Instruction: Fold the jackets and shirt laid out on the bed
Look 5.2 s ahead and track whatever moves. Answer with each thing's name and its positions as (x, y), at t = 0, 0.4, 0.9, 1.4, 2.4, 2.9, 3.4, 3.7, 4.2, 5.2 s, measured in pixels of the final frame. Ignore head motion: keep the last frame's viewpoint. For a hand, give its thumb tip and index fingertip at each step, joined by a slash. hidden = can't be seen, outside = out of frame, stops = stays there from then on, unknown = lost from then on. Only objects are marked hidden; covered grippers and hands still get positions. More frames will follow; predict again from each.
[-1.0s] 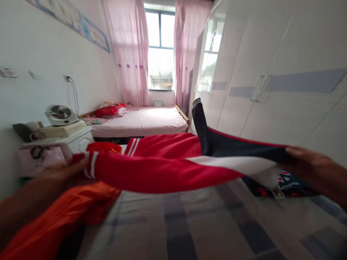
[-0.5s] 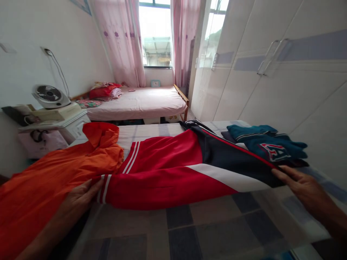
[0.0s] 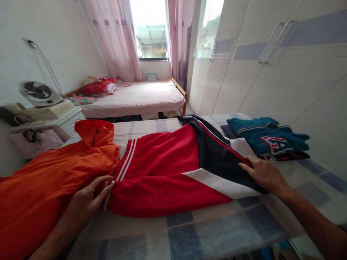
red, navy and white track jacket: (182, 170) (181, 168) (184, 167) (184, 167) (191, 163) (197, 161) (189, 166) (188, 164) (185, 165) (188, 164)
left hand: (113, 185)/(112, 179) (114, 182)/(116, 175) (133, 156)/(137, 153) (128, 135)/(127, 137) (197, 124)/(194, 126) (183, 113)/(189, 114) unknown
right hand: (243, 161)/(244, 160) (242, 156)/(241, 152) (216, 163)/(213, 161) (217, 164)/(213, 162) (219, 162)/(213, 162) (220, 164)/(213, 163) (219, 164)/(213, 163) (220, 166)/(218, 171) (240, 172)/(231, 162) (246, 175)/(235, 167)

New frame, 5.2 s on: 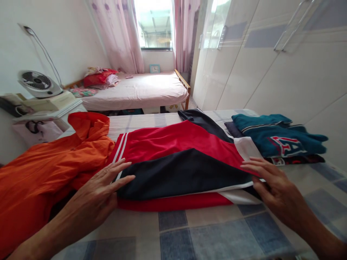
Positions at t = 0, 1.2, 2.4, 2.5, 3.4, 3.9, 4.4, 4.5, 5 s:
red, navy and white track jacket: (184, 165) (177, 160) (178, 174) (181, 174) (184, 168) (176, 174) (181, 174) stops
left hand: (119, 191)/(136, 177) (136, 132)/(135, 132) (121, 147)/(121, 150) (122, 144)/(123, 144) (192, 120)/(192, 118) (162, 170)/(167, 153) (166, 131)/(170, 129) (166, 126)/(171, 123) (153, 172)/(157, 151)
right hand: (249, 179)/(237, 169) (211, 118)/(209, 119) (237, 149)/(235, 143) (238, 149)/(235, 143) (239, 149)/(234, 144) (237, 150)/(233, 144) (199, 163)/(204, 157) (198, 160)/(202, 157) (216, 175)/(210, 163)

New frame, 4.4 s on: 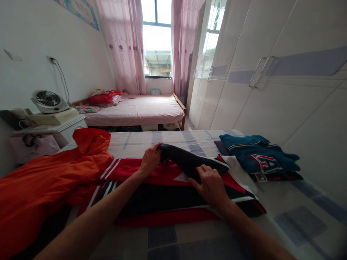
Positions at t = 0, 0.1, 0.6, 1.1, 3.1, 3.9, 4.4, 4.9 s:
red, navy and white track jacket: (173, 189) (173, 188) (173, 190) (174, 190) (174, 189) (170, 185) (131, 190) (137, 188)
left hand: (161, 147)/(166, 146) (161, 143)/(166, 141) (148, 185)/(153, 165) (128, 174)/(133, 160) (179, 199)/(180, 181) (176, 178)/(181, 171) (97, 246)/(108, 231) (112, 192)/(116, 187)
right hand: (191, 178)/(195, 172) (189, 175)/(194, 172) (206, 189)/(200, 178) (208, 193)/(197, 185) (253, 184)/(251, 189) (209, 148)/(206, 143) (137, 157)/(137, 154) (153, 162)/(158, 166)

